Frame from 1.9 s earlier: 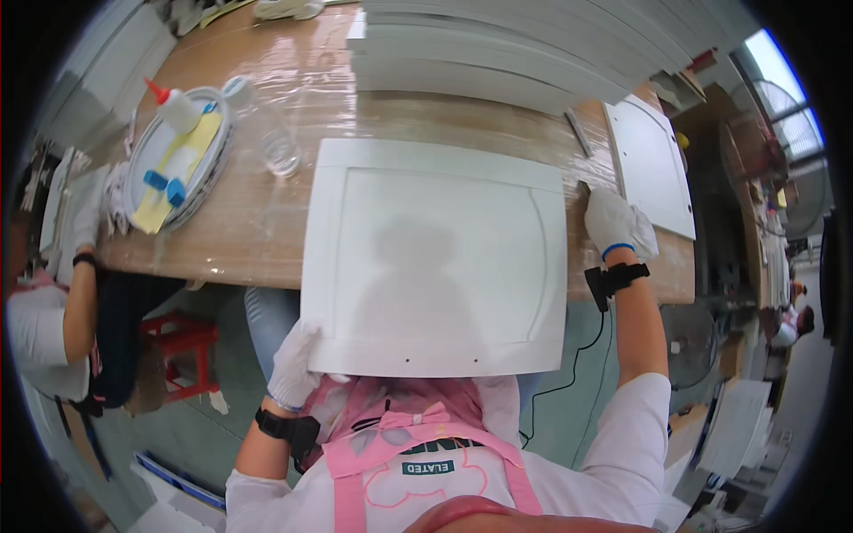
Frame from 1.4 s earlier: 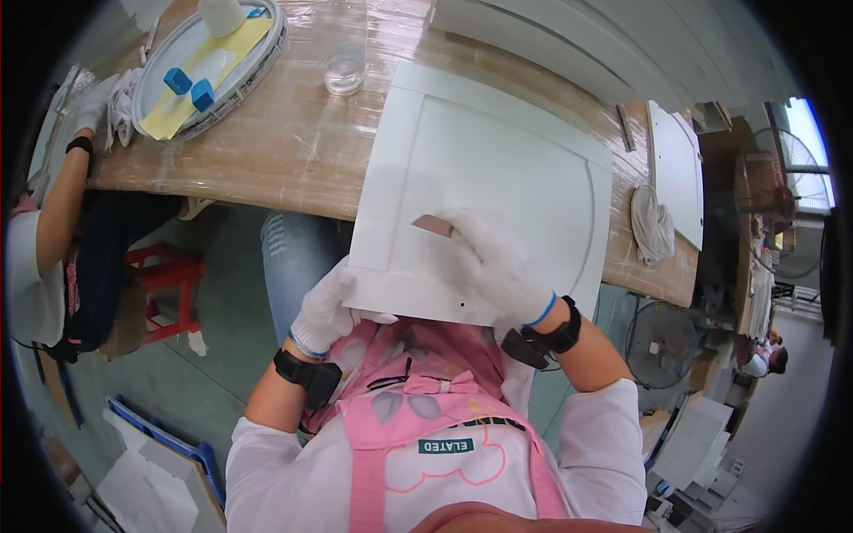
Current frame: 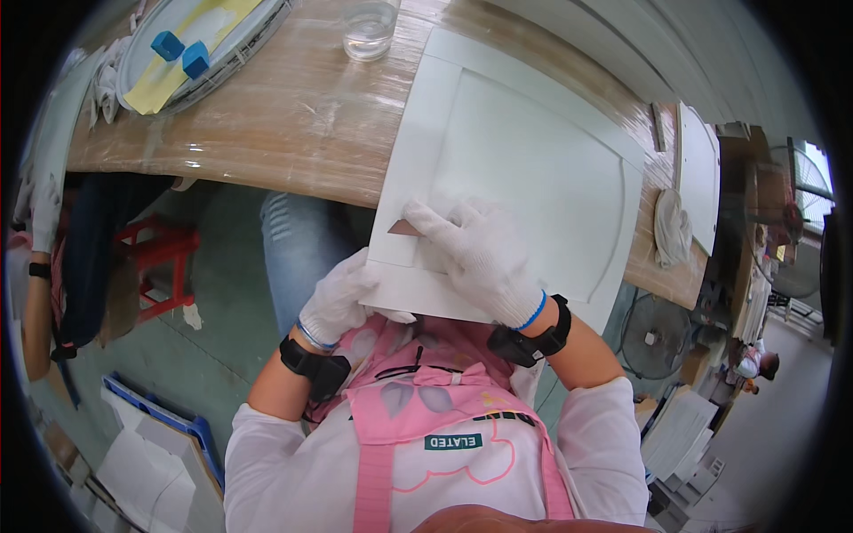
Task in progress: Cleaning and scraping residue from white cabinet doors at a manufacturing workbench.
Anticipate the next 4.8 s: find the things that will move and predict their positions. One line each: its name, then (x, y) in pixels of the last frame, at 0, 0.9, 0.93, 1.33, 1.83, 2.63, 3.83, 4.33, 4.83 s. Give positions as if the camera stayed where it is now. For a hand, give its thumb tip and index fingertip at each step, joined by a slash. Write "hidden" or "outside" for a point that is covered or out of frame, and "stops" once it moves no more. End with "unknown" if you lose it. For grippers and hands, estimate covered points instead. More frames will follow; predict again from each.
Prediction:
white cabinet door: (514, 181) (511, 184) (510, 182) (511, 183) (510, 183) (511, 179) (513, 185) (516, 191) (523, 202)
small metal scraper blade: (405, 228) (438, 66) (441, 59) (444, 65) (432, 68) (399, 136) hidden hidden (564, 286)
left hand: (371, 271)/(398, 249) (377, 286)/(408, 251) (377, 288)/(409, 252) (382, 282)/(411, 253) (381, 283)/(409, 255) (386, 286)/(413, 256) (397, 291)/(409, 282) (397, 294)/(411, 282) (347, 271)/(370, 241)
right hand: (455, 238)/(415, 203) (463, 87)/(458, 71) (463, 74)/(459, 58) (451, 100)/(429, 81) (463, 83)/(441, 58) (436, 164)/(398, 136) (399, 300)/(384, 273) (406, 307)/(376, 280) (561, 309)/(569, 285)

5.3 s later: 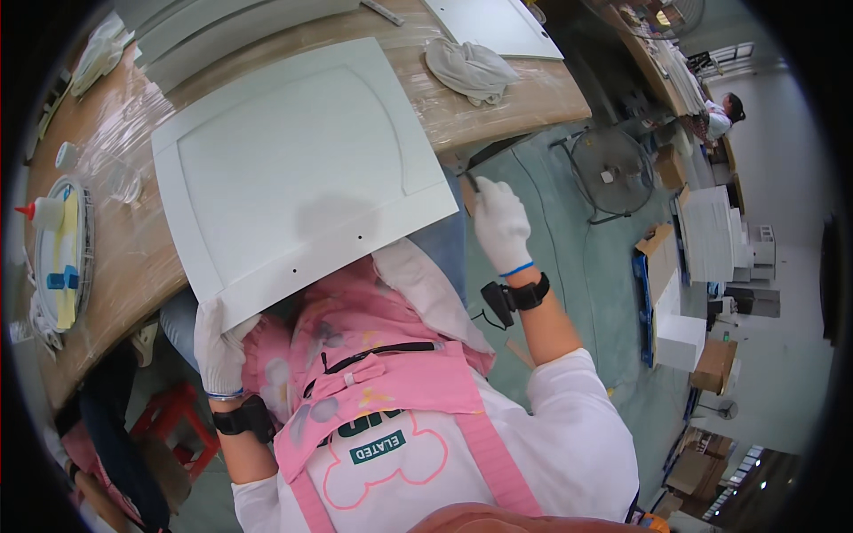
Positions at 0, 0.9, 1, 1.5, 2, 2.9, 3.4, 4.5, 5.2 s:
small metal scraper blade: (472, 181) (433, 198) (439, 194) (425, 206) (460, 214) (460, 217) (461, 216) (453, 185) (453, 182)
right hand: (481, 196)/(477, 183) (449, 221)/(445, 199) (450, 220)/(445, 199) (440, 225)/(435, 206) (469, 242)/(469, 212) (469, 245)/(467, 215) (471, 244)/(470, 214) (460, 207)/(463, 182) (458, 207)/(458, 182)

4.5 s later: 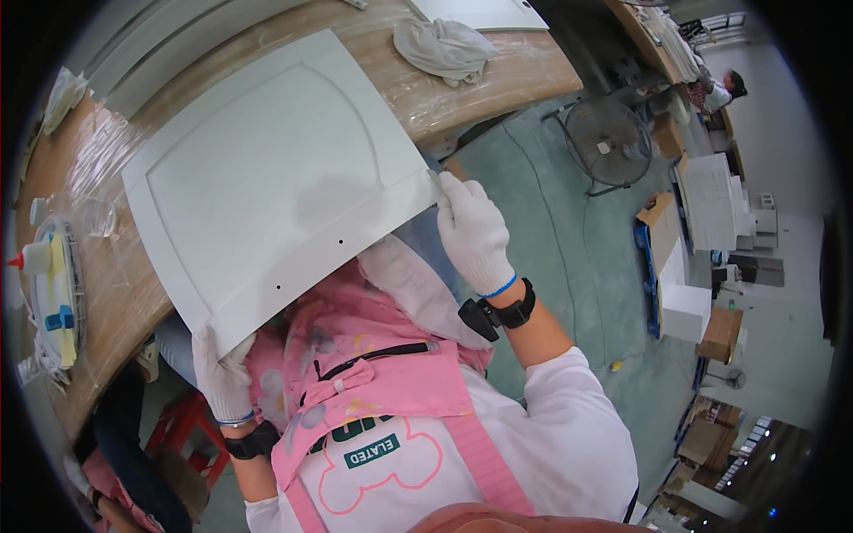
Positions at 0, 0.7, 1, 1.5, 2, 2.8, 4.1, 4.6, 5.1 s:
white cabinet door: (273, 180) (275, 179) (275, 179) (276, 178) (276, 178) (249, 181) (349, 156) (257, 183) (269, 182)
small metal scraper blade: (435, 177) (434, 174) (425, 176) (431, 175) (411, 187) (434, 110) (528, 180) (516, 140) (504, 110)
left hand: (199, 330)/(207, 312) (202, 330)/(208, 312) (204, 330)/(208, 311) (202, 330)/(209, 311) (203, 330)/(207, 311) (223, 334)/(201, 311) (427, 130)/(423, 110) (188, 320)/(189, 304) (193, 325)/(206, 310)
right hand: (443, 201)/(445, 174) (442, 200)/(440, 173) (437, 207)/(432, 180) (440, 203)/(436, 173) (426, 218)/(417, 180) (444, 137)/(437, 140) (535, 197)/(520, 193) (515, 153)/(504, 154) (499, 126)/(489, 125)

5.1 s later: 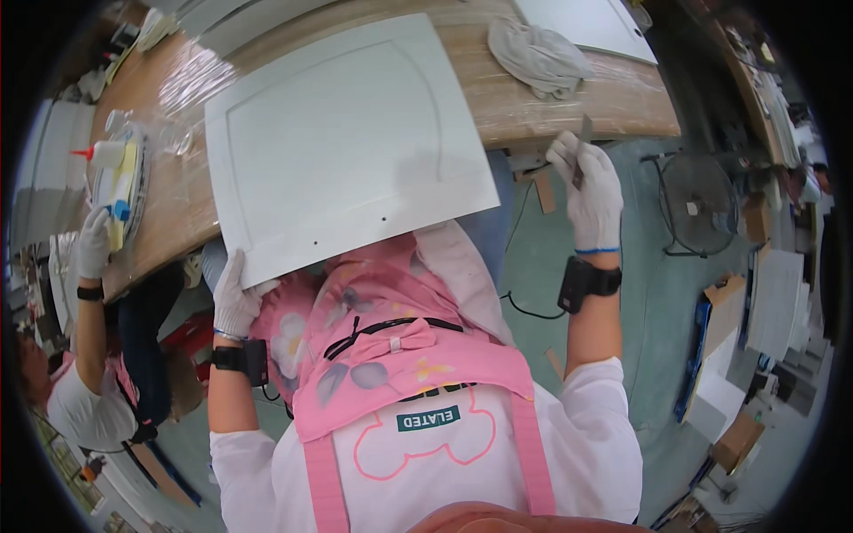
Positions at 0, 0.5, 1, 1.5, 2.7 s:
small metal scraper blade: (585, 133) (445, 183) (374, 203) (516, 158) (508, 159)
left hand: (235, 250)/(252, 241) (241, 254)/(274, 248) (262, 265)/(298, 258) (292, 281)/(325, 267) (291, 279)/(322, 265)
right hand: (577, 149)/(567, 145) (450, 204)/(456, 179) (395, 227)/(382, 189) (517, 181)/(524, 161) (512, 181)/(518, 160)

